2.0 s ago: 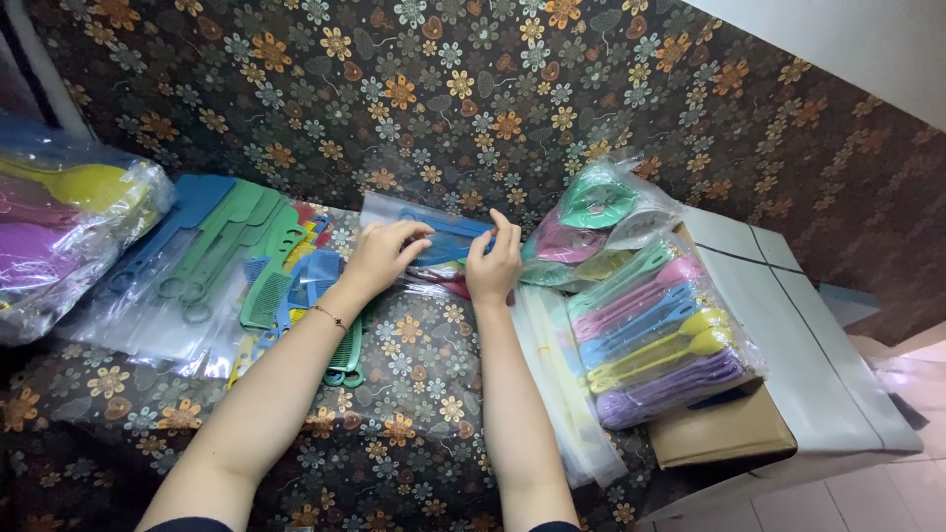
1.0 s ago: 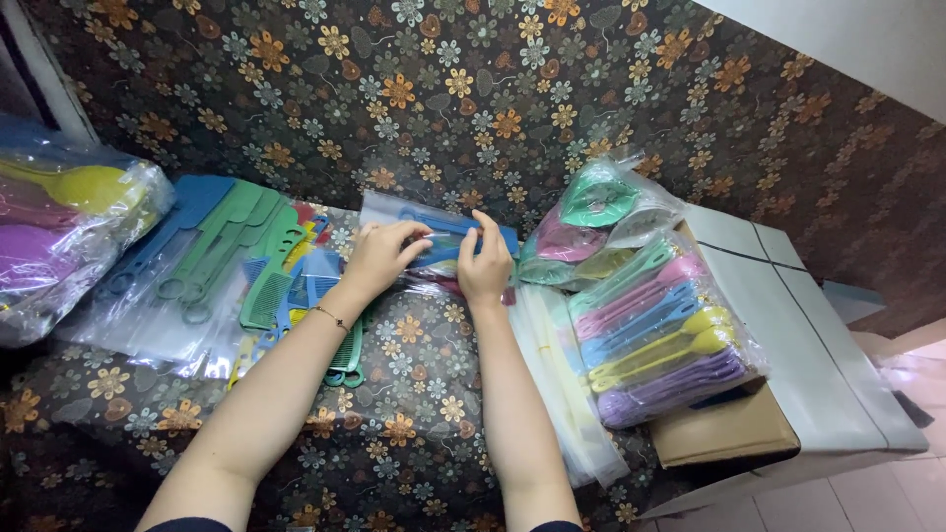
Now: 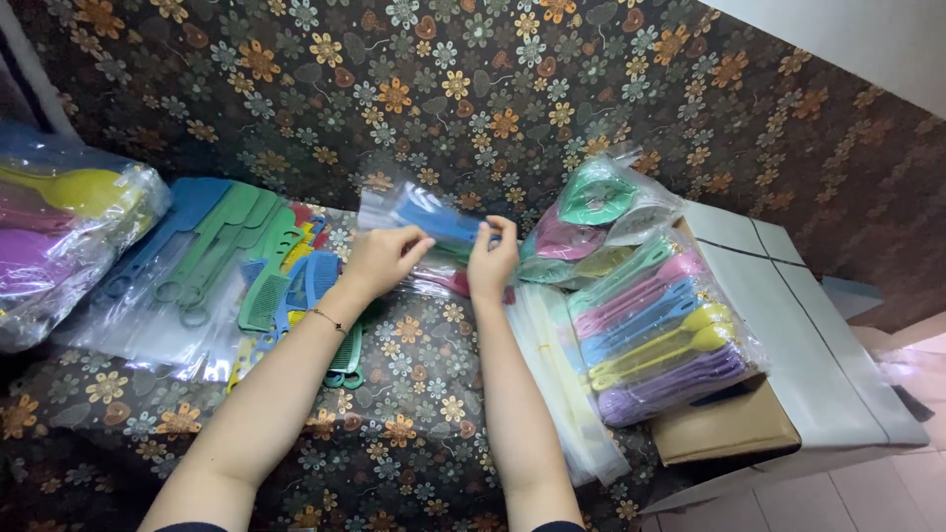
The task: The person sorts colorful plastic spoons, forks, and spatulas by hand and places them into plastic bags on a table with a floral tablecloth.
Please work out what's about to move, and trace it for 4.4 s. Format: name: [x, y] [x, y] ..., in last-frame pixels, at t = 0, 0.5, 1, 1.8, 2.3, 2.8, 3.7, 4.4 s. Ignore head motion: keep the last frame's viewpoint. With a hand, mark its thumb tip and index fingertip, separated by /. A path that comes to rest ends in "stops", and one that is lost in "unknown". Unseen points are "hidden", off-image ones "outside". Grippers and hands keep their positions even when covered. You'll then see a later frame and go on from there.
blue comb in clear sleeve: [440, 223] [427, 212] [392, 202] [383, 196] [372, 194] [367, 197] [365, 197] [378, 200]
left hand: [428, 244]/[427, 246] [403, 212]/[395, 224] [356, 197]/[338, 192] [383, 198]/[373, 196] [372, 187]/[379, 203] [362, 185]/[369, 194] [360, 186]/[369, 195] [378, 193]/[385, 193]
right hand: [486, 227]/[488, 220] [477, 226]/[473, 215] [441, 236]/[443, 235] [437, 235]/[438, 243] [430, 238]/[429, 238] [440, 245]/[421, 240] [441, 244]/[421, 235] [428, 242]/[418, 222]

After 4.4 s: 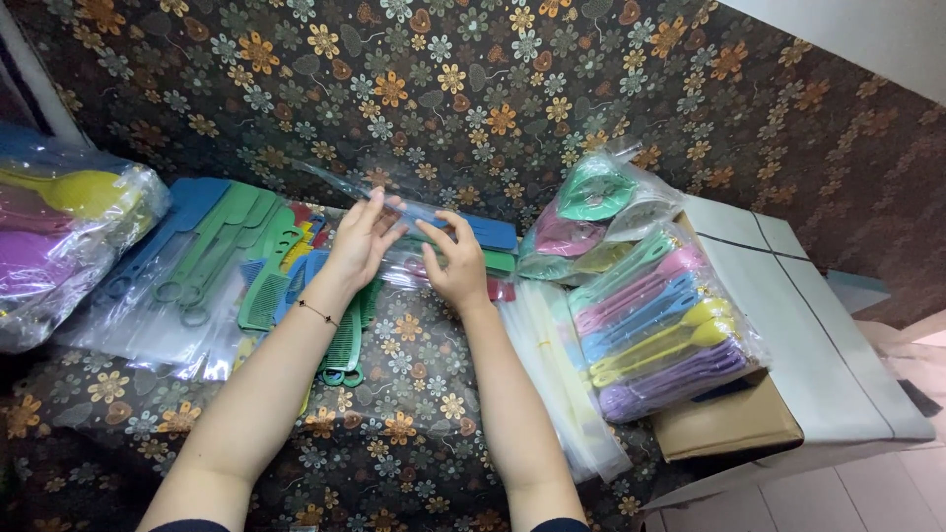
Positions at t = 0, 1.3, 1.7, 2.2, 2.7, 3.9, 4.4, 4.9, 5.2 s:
blue comb in clear sleeve: [377, 198] [424, 188] [453, 226] [475, 206] [465, 220] [431, 254] stops
left hand: [378, 192]/[384, 191] [428, 235]/[412, 218] [425, 257]/[433, 238] [430, 233]/[423, 207] [413, 228]/[418, 220] [400, 245]/[405, 236] [407, 242]/[403, 221] [419, 276]/[410, 227] [413, 263]/[410, 224]
right hand: [427, 240]/[417, 220] [455, 230]/[451, 219] [436, 236]/[430, 222] [467, 231]/[474, 222] [480, 227]/[508, 211] [434, 240]/[444, 251] [434, 250]/[445, 267] [427, 257]/[439, 270] [423, 255]/[437, 260]

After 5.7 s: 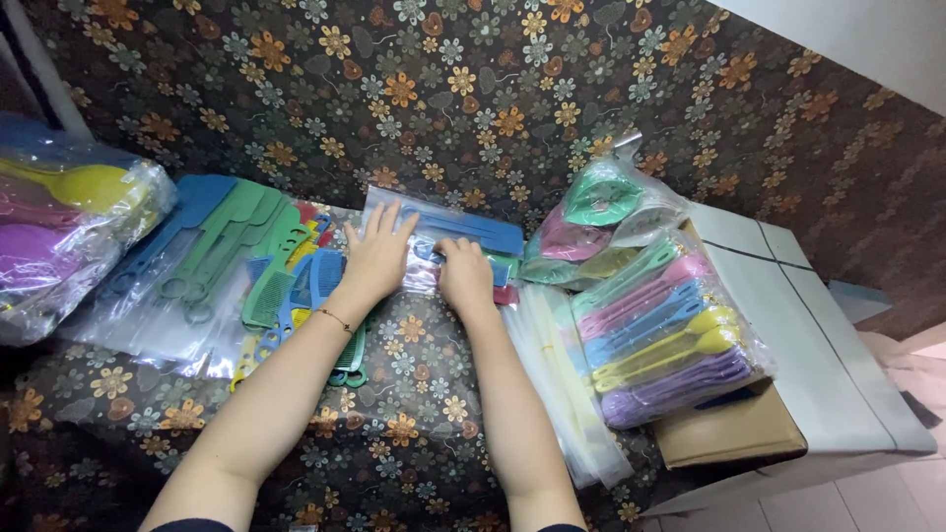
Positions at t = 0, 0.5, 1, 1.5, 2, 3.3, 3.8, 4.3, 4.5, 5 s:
blue comb in clear sleeve: hidden hidden hidden hidden [145, 252] [277, 240] [435, 247] [423, 273] [417, 283] [417, 287]
left hand: [403, 248]/[415, 220] [413, 251]/[415, 217] [413, 253]/[415, 222] [400, 221]/[395, 208] [311, 165]/[307, 185] [366, 220]/[382, 215] [459, 322]/[462, 312] [421, 276]/[421, 219] [404, 249]/[391, 188] [370, 214]/[366, 182]
right hand: [446, 265]/[437, 251] [436, 254]/[433, 249] [427, 261]/[429, 254] [430, 254]/[430, 242] [438, 252]/[443, 244] [434, 243]/[433, 239] [467, 235]/[440, 227] [429, 263]/[428, 255] [424, 274]/[425, 270] [430, 284]/[419, 276]

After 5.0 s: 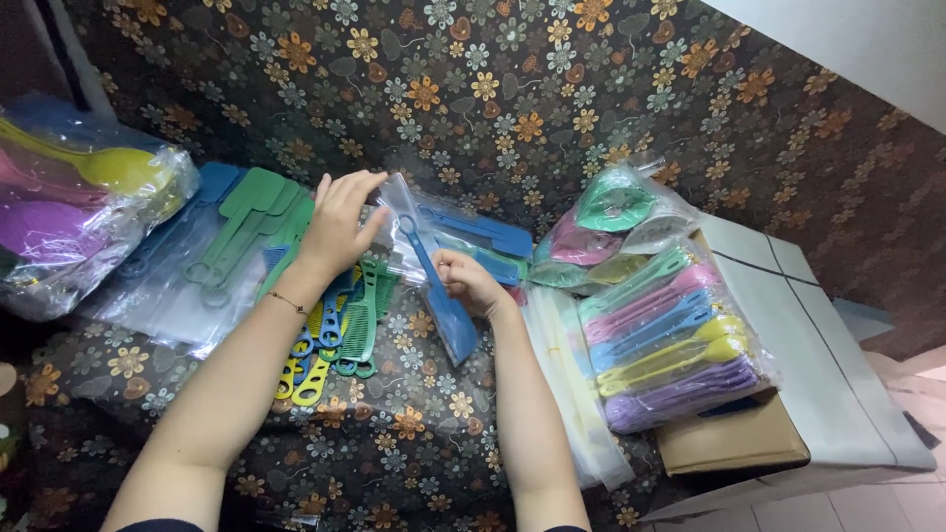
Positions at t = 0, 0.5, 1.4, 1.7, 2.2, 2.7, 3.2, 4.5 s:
blue comb in clear sleeve: [433, 281] [436, 248] [448, 234] [453, 232] [443, 211] [460, 223] [479, 208] [464, 224]
left hand: [389, 208]/[387, 176] [419, 263]/[417, 249] [397, 246]/[417, 225] [397, 248]/[418, 224] [404, 242]/[410, 236] [396, 235]/[400, 234] [392, 226]/[398, 219] [362, 208]/[362, 204]
right hand: [443, 280]/[433, 272] [442, 251]/[445, 247] [479, 232]/[479, 235] [497, 229]/[497, 229] [430, 254]/[431, 241] [496, 227]/[496, 218] [490, 243]/[525, 215] [463, 234]/[505, 207]

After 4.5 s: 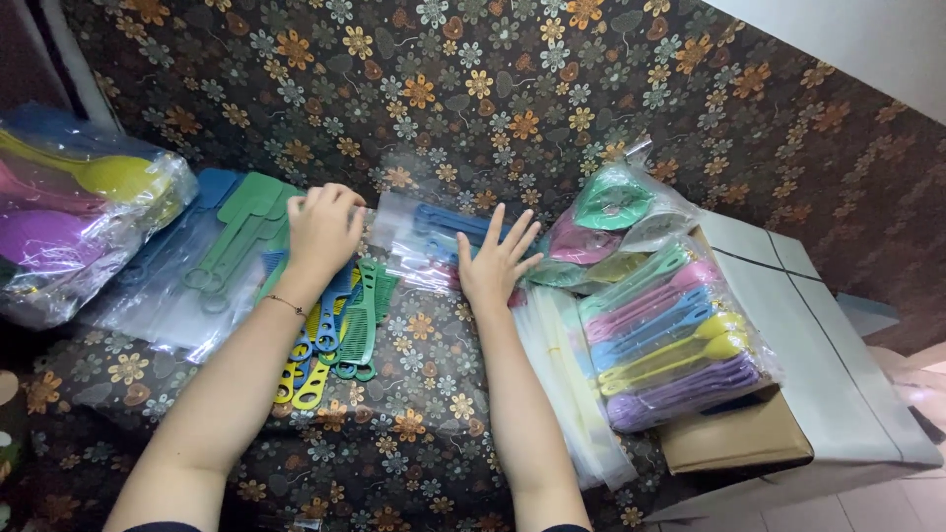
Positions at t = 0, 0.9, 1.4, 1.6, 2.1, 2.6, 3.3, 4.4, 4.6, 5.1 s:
blue comb in clear sleeve: [180, 225] [180, 225] [180, 225] [180, 225] [190, 237] [207, 230] [428, 218] [443, 233] [432, 230] [473, 179]
left hand: [360, 211]/[360, 207] [268, 213]/[241, 181] [276, 211]/[237, 178] [271, 208]/[246, 189] [250, 214]/[234, 175] [248, 193]/[252, 161] [382, 214]/[398, 216] [357, 209]/[365, 184] [353, 213]/[361, 200] [392, 230]/[392, 204]
right hand: [461, 234]/[503, 207] [453, 245]/[482, 227] [452, 247]/[482, 227] [453, 246]/[483, 227] [452, 247]/[483, 228] [451, 245]/[482, 227] [428, 244]/[460, 211] [510, 237]/[523, 224] [478, 247]/[474, 224] [496, 234]/[497, 223]

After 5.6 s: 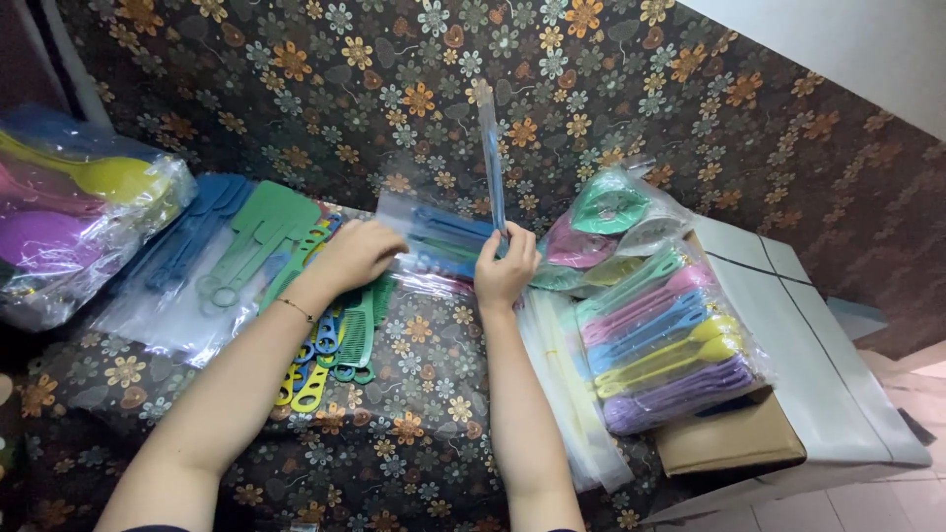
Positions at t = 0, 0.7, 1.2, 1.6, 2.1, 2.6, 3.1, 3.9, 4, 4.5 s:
blue comb in clear sleeve: [494, 180] [428, 293] [425, 281] [429, 291] [435, 284] [441, 280] [442, 271] stops
green comb in clear sleeve: [448, 250] [435, 241] [425, 241] [424, 232] [449, 251] stops
left hand: [395, 260]/[403, 253] [395, 278]/[399, 273] [389, 262]/[392, 257] [399, 277]/[398, 270] [399, 276]/[410, 262] [406, 271]/[407, 261] [402, 275]/[408, 266] [405, 272]/[396, 266] [395, 255]/[383, 254] [302, 231]/[278, 207]
right hand: [501, 234]/[501, 226] [462, 251]/[455, 242] [453, 259]/[447, 252] [451, 255]/[444, 244] [477, 243]/[487, 233] [477, 247]/[481, 237] [484, 231]/[483, 230] [443, 283]/[444, 279] [443, 280]/[445, 279] [450, 245]/[458, 241]

